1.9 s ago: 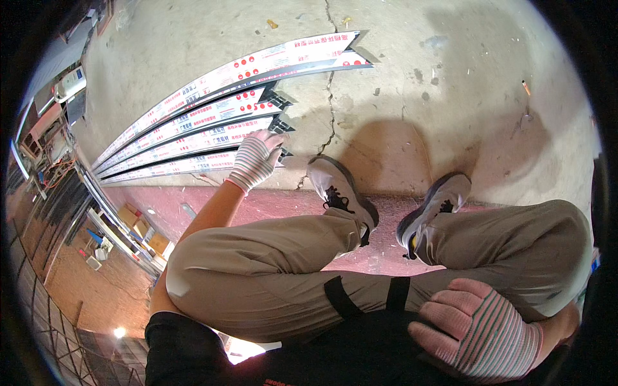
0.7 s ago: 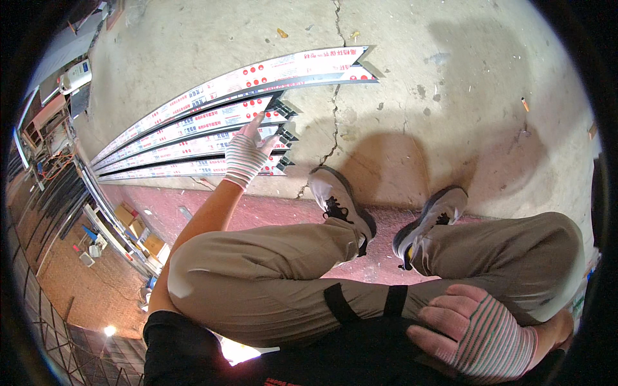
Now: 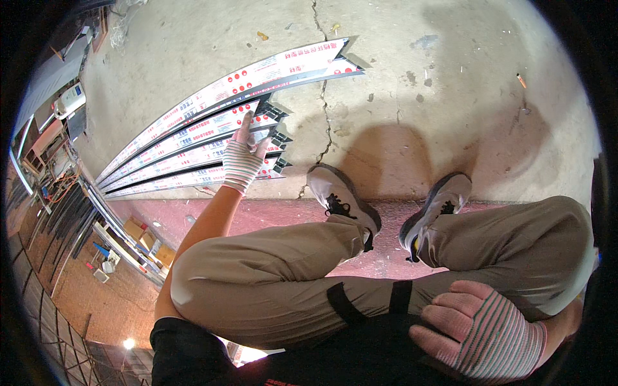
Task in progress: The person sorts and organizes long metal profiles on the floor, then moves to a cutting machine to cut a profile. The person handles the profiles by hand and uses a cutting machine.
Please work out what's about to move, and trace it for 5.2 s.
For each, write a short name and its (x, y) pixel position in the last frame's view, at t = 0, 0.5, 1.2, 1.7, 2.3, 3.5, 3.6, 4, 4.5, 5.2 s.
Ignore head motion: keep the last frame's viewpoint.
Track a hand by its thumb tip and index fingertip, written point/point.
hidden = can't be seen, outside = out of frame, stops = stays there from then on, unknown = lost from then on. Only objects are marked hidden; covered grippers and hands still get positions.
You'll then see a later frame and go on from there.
left hand: (268, 142)/(249, 114) (271, 139)/(247, 108) (288, 159)/(267, 130) (334, 345)/(338, 340) (333, 380)/(338, 373) outside outside outside (233, 351)/(237, 346) (177, 296)/(180, 293)
right hand: (438, 348)/(420, 332) (438, 349)/(421, 332) outside/(381, 367) (392, 356)/(400, 349) outside/(409, 378) outside outside outside (151, 338)/(151, 325) (106, 250)/(105, 241)

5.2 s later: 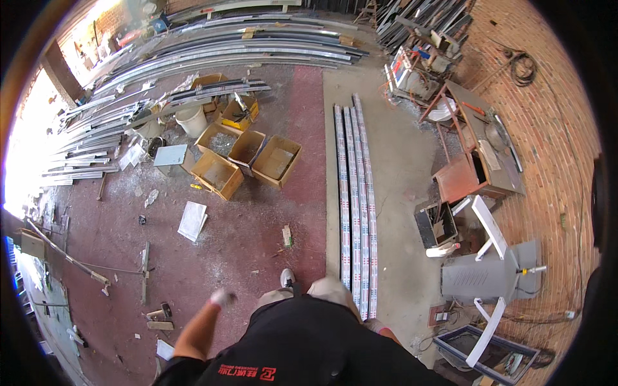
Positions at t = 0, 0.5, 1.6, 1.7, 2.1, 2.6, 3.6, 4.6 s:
left hand: (233, 298)/(233, 298) (239, 185)/(237, 185) (278, 78)/(278, 79) (284, 85)/(282, 87) (300, 72)/(296, 77) (303, 32)/(301, 35) (345, 22)/(343, 22) (395, 4)/(394, 5)
right hand: (359, 324)/(363, 325) (372, 244)/(374, 248) (366, 109)/(366, 113) (367, 96)/(369, 101) (366, 66)/(368, 70) (372, 54)/(373, 59) (379, 36)/(381, 39) (392, 10)/(392, 13)

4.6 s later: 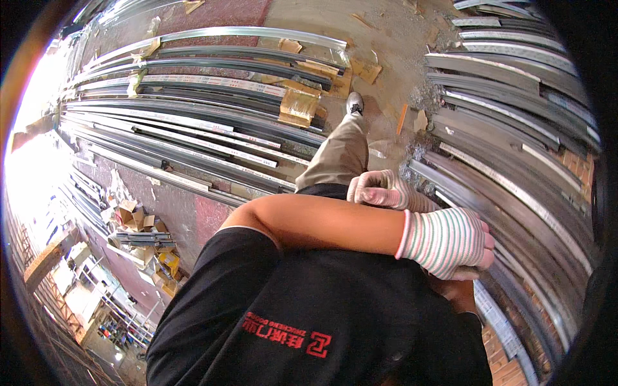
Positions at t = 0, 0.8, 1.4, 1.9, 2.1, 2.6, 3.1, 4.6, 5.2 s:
small folded brown cardboard piece: hidden hidden (301, 89) (301, 89) (301, 89) (298, 87) (341, 130) (353, 179) (353, 179)
tape-covered cardboard end wrap: (298, 107) (298, 107) (298, 107) (298, 107) (298, 107) (298, 107) (298, 107) (329, 127) (367, 182)
left hand: (470, 279)/(477, 262) (423, 58)/(414, 55) (408, 127)/(390, 129) (399, 127)/(382, 130) (396, 129)/(382, 134) (390, 129)/(379, 135) (388, 124)/(381, 130) (396, 123)/(390, 134) (396, 173)/(393, 189)
right hand: (409, 270)/(401, 267) (403, 109)/(403, 115) (438, 106)/(435, 97) (409, 102)/(407, 93) (373, 99)/(368, 88) (316, 94)/(315, 85) (359, 126)/(358, 123) (325, 126)/(330, 118) (343, 127)/(330, 125)

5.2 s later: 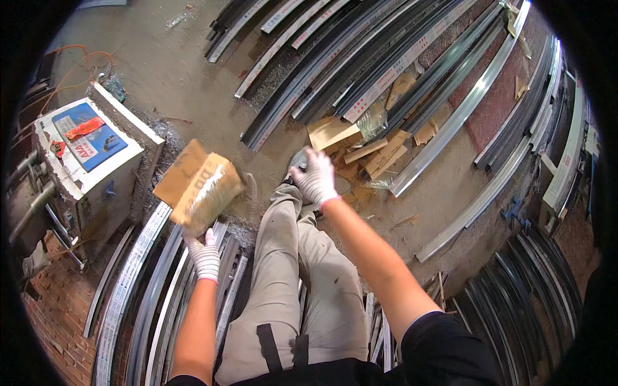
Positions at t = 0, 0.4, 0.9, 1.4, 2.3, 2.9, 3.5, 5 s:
tape-covered cardboard end wrap: (201, 185) (228, 179) (228, 179) (228, 179) (228, 179) (228, 179) (228, 179) hidden
pale tan cardboard sheet: (333, 133) (325, 142) (232, 202) (253, 169) (253, 169) (253, 169) (253, 169) hidden
crumpled clear packing tape: (372, 121) (372, 121) (372, 121) (372, 121) (343, 152) (268, 170) (241, 181) (241, 181)
left hand: (212, 233)/(190, 224) (258, 255)/(244, 238) (228, 231)/(205, 214) (276, 258)/(265, 234) (270, 249)/(267, 229) (248, 217)/(224, 189) (207, 235)/(196, 210) (219, 189)/(210, 170)
right hand: (295, 170)/(305, 149) (327, 162)/(328, 160) (258, 220)/(250, 210) (350, 150)/(346, 131) (314, 181)/(316, 182) (256, 210)/(259, 205) (290, 241)/(297, 224) (317, 227)/(330, 217)

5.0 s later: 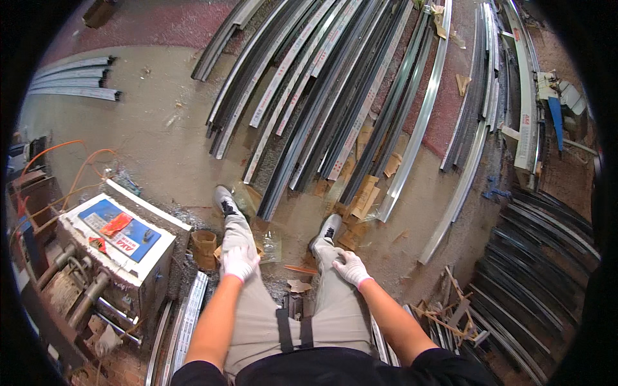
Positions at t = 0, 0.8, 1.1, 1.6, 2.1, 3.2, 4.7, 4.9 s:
long dark grey grooved profile with red-printed film: (319, 106) (305, 122) (304, 125) (312, 125) (314, 119) (307, 124) stops
left hand: (259, 256)/(246, 244) (273, 147)/(289, 133) (273, 136)/(283, 132) (265, 135)/(275, 130) (288, 122)/(289, 117) (308, 81)/(302, 71) (223, 127)/(230, 100) (221, 126)/(227, 99)
right hand: (333, 263)/(339, 254) (290, 157)/(284, 144) (287, 162)/(286, 150) (291, 165)/(290, 152) (288, 165)/(287, 152) (283, 162)/(282, 151) (298, 154)/(300, 144) (303, 147)/(304, 136)

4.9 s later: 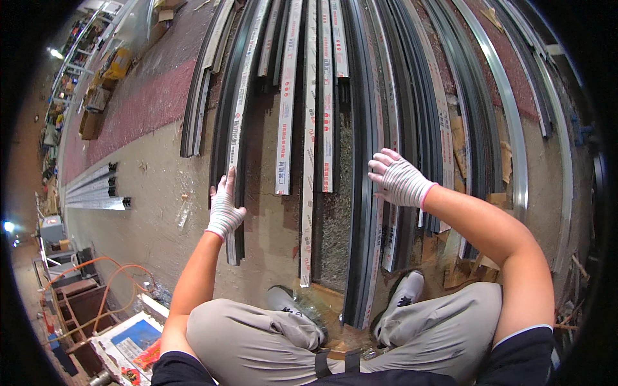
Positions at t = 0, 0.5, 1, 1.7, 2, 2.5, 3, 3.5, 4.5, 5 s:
long black profile with white label strip: (232, 116) (240, 102) (242, 102) (240, 117) (232, 123) (209, 136) (216, 135) (217, 127) (222, 98) (228, 113)
left hand: (242, 209)/(231, 167) (238, 213)/(228, 169) (236, 213)/(227, 170) (245, 212)/(233, 169) (245, 209)/(235, 166) (230, 202)/(221, 173) (235, 209)/(224, 167) stops
right hand: (380, 196)/(373, 175) (376, 159)/(368, 137) (370, 135)/(363, 113) (372, 131)/(368, 109) (304, 170)/(298, 146) (193, 186)/(224, 176) (246, 142)/(262, 141) (265, 91)/(274, 97) (298, 130)/(296, 116) (386, 114)/(392, 96)

